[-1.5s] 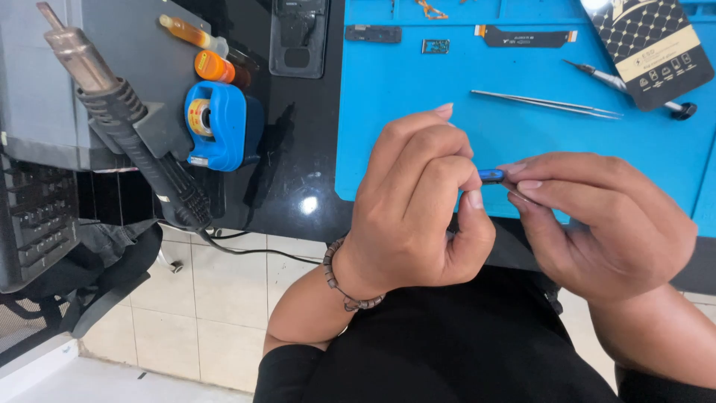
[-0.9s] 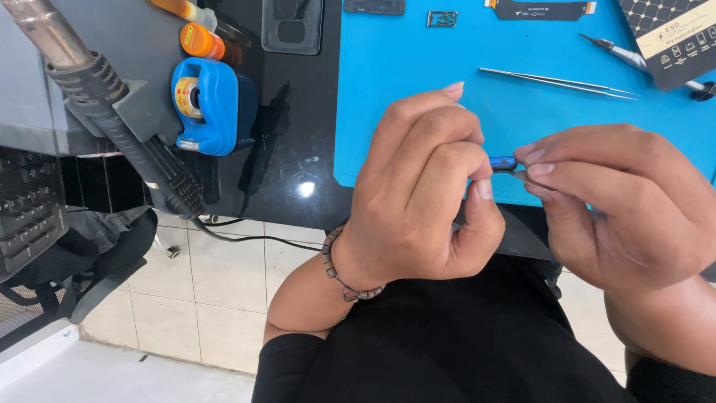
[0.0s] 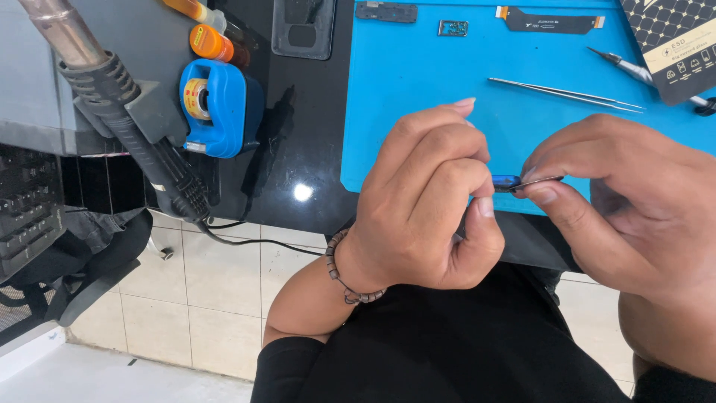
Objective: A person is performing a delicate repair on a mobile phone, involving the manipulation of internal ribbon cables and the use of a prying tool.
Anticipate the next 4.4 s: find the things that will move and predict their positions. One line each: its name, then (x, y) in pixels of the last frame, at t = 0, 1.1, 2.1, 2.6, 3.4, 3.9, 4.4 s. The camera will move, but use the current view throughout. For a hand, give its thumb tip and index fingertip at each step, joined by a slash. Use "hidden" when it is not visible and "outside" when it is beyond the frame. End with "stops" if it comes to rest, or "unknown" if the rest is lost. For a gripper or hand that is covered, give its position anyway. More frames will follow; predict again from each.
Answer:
blue-framed smartphone: (503, 182) (506, 184) (504, 186) (458, 189) (458, 192) stops
thin metal prying tool: (539, 181) (540, 202) (542, 191) (540, 195) (543, 199) (537, 202) (536, 207)
left hand: (472, 192)/(475, 194) (489, 192)/(484, 192) (477, 196)/(483, 194) (399, 234)/(405, 213) (405, 228)/(414, 206) (403, 237)/(417, 210) (412, 221)/(420, 211)
right hand: (531, 179)/(530, 176) (535, 195)/(551, 198) (530, 185)/(536, 181) (530, 195)/(536, 182) (535, 201)/(536, 187) (526, 204)/(526, 193) (527, 209)/(526, 199)

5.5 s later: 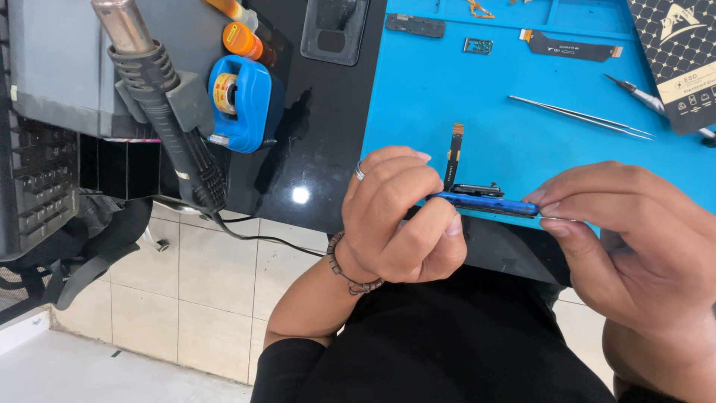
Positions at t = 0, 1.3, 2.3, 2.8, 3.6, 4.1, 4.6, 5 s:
blue-framed smartphone: (484, 204) (481, 201) (510, 200) (541, 209) (542, 207) stops
thin metal prying tool: (557, 218) (556, 211) (557, 209) (575, 222) (553, 237) (549, 235) (541, 234) (542, 233)
left hand: (444, 219)/(448, 205) (444, 217)/(447, 206) (522, 233)/(516, 210) (539, 225)/(527, 214) (547, 240)/(524, 234) (553, 237)/(527, 230) stops
right hand: (553, 211)/(550, 210) (547, 212)/(544, 204) (546, 208)/(549, 210) (576, 221)/(571, 216) (568, 247)/(564, 234) (577, 243)/(562, 235) (557, 243)/(550, 226) (559, 235)/(549, 230)

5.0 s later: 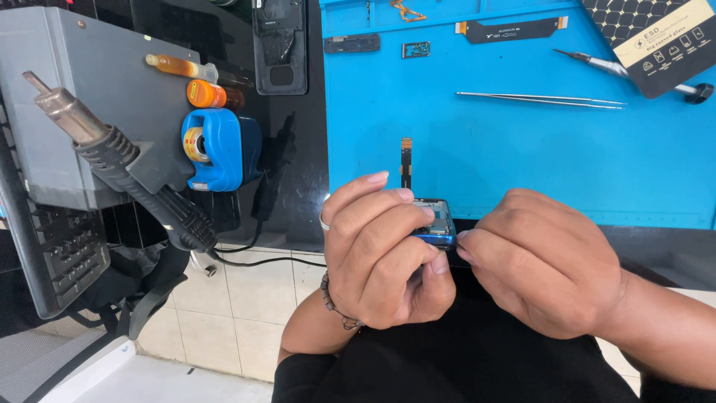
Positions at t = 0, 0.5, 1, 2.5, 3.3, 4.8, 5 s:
blue-framed smartphone: (433, 224) (435, 228) (430, 230) (407, 218) (407, 221) (386, 239) (386, 239)
thin metal prying tool: (459, 246) (460, 242) (462, 245) (476, 220) (480, 224) (443, 265) (443, 263)
left hand: (433, 258)/(429, 248) (433, 260)/(429, 250) (430, 259)/(426, 248) (346, 250)/(355, 240) (349, 262)/(350, 244) (323, 276)/(347, 253) (323, 276)/(347, 254)
right hand: (473, 248)/(468, 242) (473, 247)/(467, 238) (477, 250)/(470, 236) (479, 213)/(485, 211) (485, 215)/(485, 216) (442, 246)/(447, 256) (445, 246)/(447, 255)

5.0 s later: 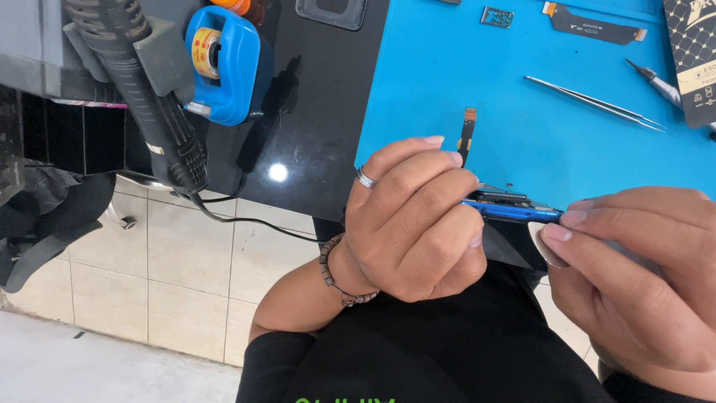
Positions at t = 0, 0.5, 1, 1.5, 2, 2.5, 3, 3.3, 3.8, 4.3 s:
blue-framed smartphone: (506, 208) (507, 206) (507, 208) (512, 206) (517, 204) (522, 206) (516, 207) (514, 204) (515, 199) (520, 186)
thin metal prying tool: (544, 245) (540, 242) (538, 241) (567, 242) (581, 230) (576, 221) (575, 221) (577, 218) (581, 213) (593, 199)
left hand: (464, 238)/(470, 216) (459, 231)/(471, 213) (460, 224)/(470, 213) (461, 225)/(474, 209) (474, 225)/(475, 212) (481, 223)/(481, 211) (478, 225)/(481, 211) (472, 221)/(479, 203) (471, 211)/(477, 197) (465, 195)/(477, 187)
right hand: (545, 227)/(556, 237) (541, 227)/(549, 231) (539, 222)/(546, 227) (560, 227)/(567, 226) (571, 218)/(579, 218) (574, 215)/(587, 214) (569, 219)/(577, 212) (569, 216)/(575, 202) (575, 214)/(583, 202) (582, 200)/(587, 188)

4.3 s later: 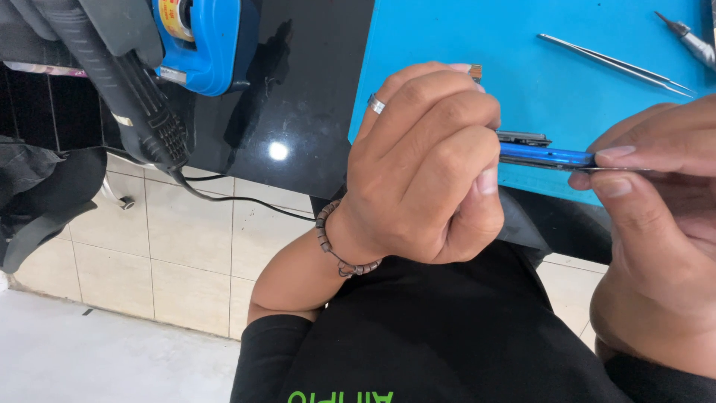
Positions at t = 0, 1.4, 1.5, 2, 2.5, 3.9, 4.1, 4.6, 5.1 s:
blue-framed smartphone: (537, 153) (535, 170) (535, 170) (534, 177) (533, 180) (533, 178) (535, 177) (534, 176) (537, 169)
thin metal prying tool: (618, 169) (562, 208) (560, 209) (551, 213) (547, 216) (543, 215) (552, 214) (593, 201) (610, 188)
left hand: (475, 161)/(489, 152) (480, 182)/(485, 168) (480, 185)/(485, 171) (479, 190)/(483, 180) (480, 192)/(482, 182) (484, 196)/(483, 183) (483, 195)/(481, 182) (493, 186)/(483, 180) (498, 181)/(486, 174)
right hand: (605, 170)/(612, 157) (561, 190)/(570, 198) (562, 190)/(569, 197) (556, 201)/(560, 203) (547, 213)/(556, 211) (544, 203)/(548, 205) (555, 204)/(561, 203) (583, 187)/(605, 188) (589, 179)/(614, 173)

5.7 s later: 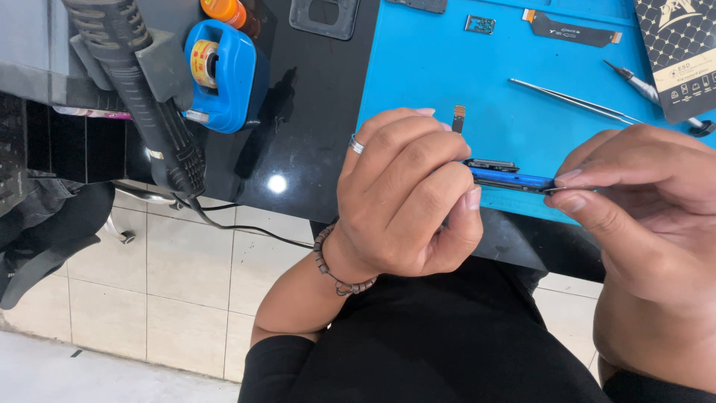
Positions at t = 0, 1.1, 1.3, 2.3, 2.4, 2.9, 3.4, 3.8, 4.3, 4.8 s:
blue-framed smartphone: (503, 177) (507, 167) (505, 165) (516, 200) (523, 224) (542, 276) (549, 275) (540, 260) (521, 204) (533, 165)
thin metal prying tool: (568, 188) (585, 173) (573, 180) (579, 189) (579, 201) (581, 223) (593, 238) (588, 240) (565, 180) (585, 154)
left hand: (465, 183)/(465, 179) (460, 170)/(466, 166) (461, 170)/(465, 166) (494, 216)/(485, 199) (497, 231)/(492, 215) (527, 295)/(516, 290) (513, 278)/(510, 276) (502, 263)/(501, 257) (462, 260)/(462, 244) (467, 237)/(461, 222)
right hand: (555, 193)/(567, 179) (563, 180)/(573, 161) (557, 181)/(574, 172) (565, 185)/(566, 184) (567, 200)/(567, 196) (578, 223)/(575, 224) (589, 238)/(585, 240) (579, 234)/(584, 240) (563, 181)/(560, 163) (571, 143)/(554, 145)

